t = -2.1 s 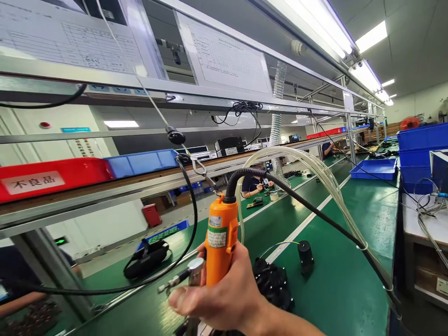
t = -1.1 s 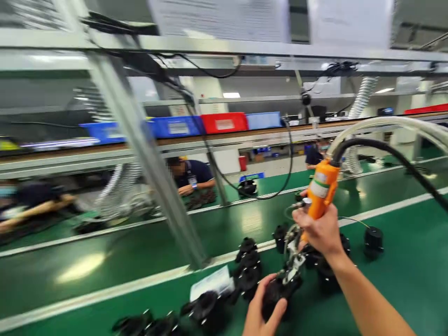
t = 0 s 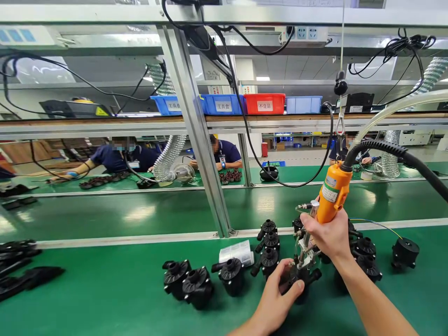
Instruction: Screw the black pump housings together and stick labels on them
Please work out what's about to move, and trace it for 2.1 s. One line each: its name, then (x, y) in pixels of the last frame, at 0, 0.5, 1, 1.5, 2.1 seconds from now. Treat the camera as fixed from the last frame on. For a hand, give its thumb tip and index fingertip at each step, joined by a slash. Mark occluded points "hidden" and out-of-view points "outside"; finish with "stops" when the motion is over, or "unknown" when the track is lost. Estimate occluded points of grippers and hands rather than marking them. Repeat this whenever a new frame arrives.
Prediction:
orange electric screwdriver: (331, 197) (341, 196) (353, 195) (331, 198) (370, 193)
black pump housing: (297, 282) (297, 285) (297, 288) (297, 287) (302, 290)
left hand: (302, 282)/(297, 265) (301, 288)/(289, 272) (301, 286)/(294, 254) (302, 288)/(295, 255) (303, 288)/(289, 275)

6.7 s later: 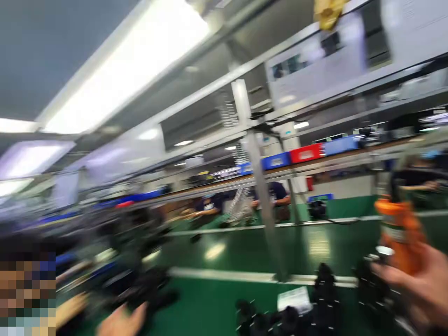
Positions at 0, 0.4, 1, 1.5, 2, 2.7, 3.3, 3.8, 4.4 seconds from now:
orange electric screwdriver: (400, 238) (368, 207) (376, 211) (412, 232) (427, 216) (387, 226) outside (436, 221) (392, 224)
right hand: (353, 242)/(359, 243) (358, 237)/(357, 226) (376, 260)/(374, 241) (384, 271)/(394, 254) (381, 237)/(395, 226) (356, 247)/(371, 242) (394, 238)/(414, 224) (388, 237)/(404, 225) (359, 246)/(374, 241)

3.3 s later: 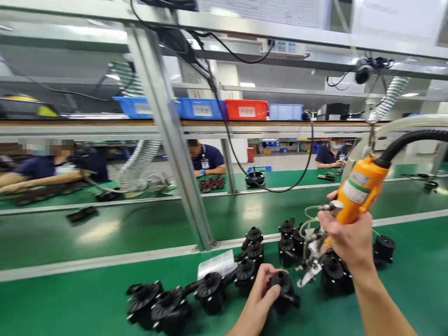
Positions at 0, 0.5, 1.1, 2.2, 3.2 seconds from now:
orange electric screwdriver: (356, 194) (342, 196) (313, 200) (335, 196) (311, 202)
left hand: (280, 283)/(277, 276) (287, 296)/(284, 272) (290, 296)/(286, 276) (282, 293)/(278, 262) (282, 296)/(278, 257)
right hand: (313, 212)/(327, 199) (307, 211)/(320, 200) (282, 221)/(295, 215) (301, 213)/(314, 202) (284, 218)/(297, 213)

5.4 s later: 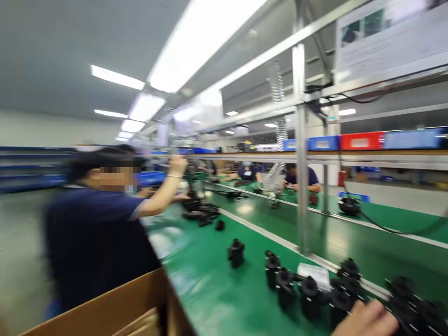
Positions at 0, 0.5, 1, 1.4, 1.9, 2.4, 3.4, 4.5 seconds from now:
black pump housing: (236, 253) (231, 259) (301, 306) outside outside outside outside outside

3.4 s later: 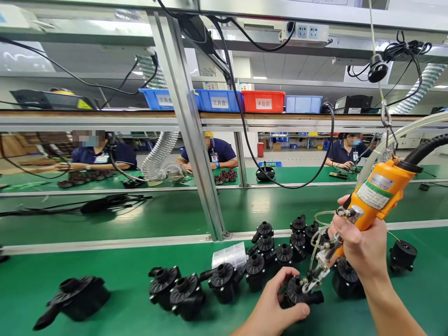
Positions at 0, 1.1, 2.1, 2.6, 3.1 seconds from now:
orange electric screwdriver: (371, 199) (388, 197) (334, 200) (378, 199) (350, 203)
left hand: (311, 314)/(300, 280) (300, 310)/(288, 278) (301, 307)/(293, 264) (302, 315)/(296, 283) (306, 314)/(295, 279)
right hand: (330, 216)/(342, 202) (344, 211)/(357, 202) (303, 218)/(316, 213) (337, 217)/(349, 204) (314, 225)/(327, 221)

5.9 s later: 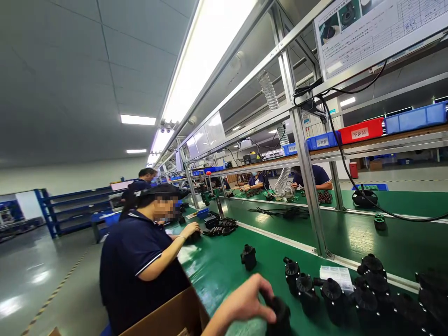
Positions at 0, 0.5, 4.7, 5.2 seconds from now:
black pump housing: (278, 316) outside hidden hidden
black pump housing: (249, 258) (249, 258) (249, 258) (297, 321)
left hand: (279, 321)/(276, 295) outside (274, 263)/(275, 241) (298, 330)/(300, 304)

